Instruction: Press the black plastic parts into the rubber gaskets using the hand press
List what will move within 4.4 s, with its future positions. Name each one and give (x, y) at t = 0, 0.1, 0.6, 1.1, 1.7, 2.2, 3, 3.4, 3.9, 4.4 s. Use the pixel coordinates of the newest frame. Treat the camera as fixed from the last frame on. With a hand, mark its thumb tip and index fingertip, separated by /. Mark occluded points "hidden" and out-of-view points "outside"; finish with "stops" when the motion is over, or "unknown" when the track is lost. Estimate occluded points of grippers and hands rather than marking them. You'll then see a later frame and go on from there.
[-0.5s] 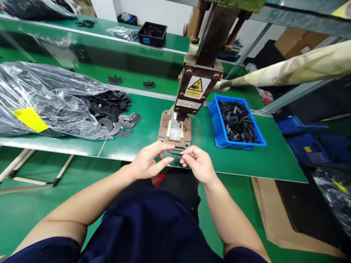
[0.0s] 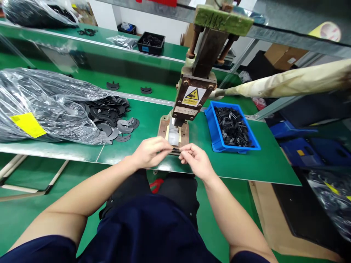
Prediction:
small black plastic part: (175, 150) (170, 135) (175, 130) (173, 130) (173, 129) (173, 129) (173, 129) hidden hidden hidden
tape-wrapped press lever: (291, 81) (291, 81) (291, 89) (220, 127) (219, 127) (220, 127) (220, 130) (220, 130) (219, 129) (219, 127)
curved black rubber gasket: hidden hidden hidden hidden hidden (126, 122) (165, 125) (172, 125) (171, 129) (171, 129)
left hand: (168, 150)/(172, 149) (166, 138)/(168, 137) (169, 131)/(173, 131) (168, 131)/(172, 131) (121, 131)/(123, 124) (131, 127)/(129, 125) (170, 126)/(163, 127) (178, 129)/(172, 127) (177, 128)/(173, 128) (123, 141)/(124, 131)
right hand: (184, 150)/(183, 151) (202, 138)/(197, 140) unknown

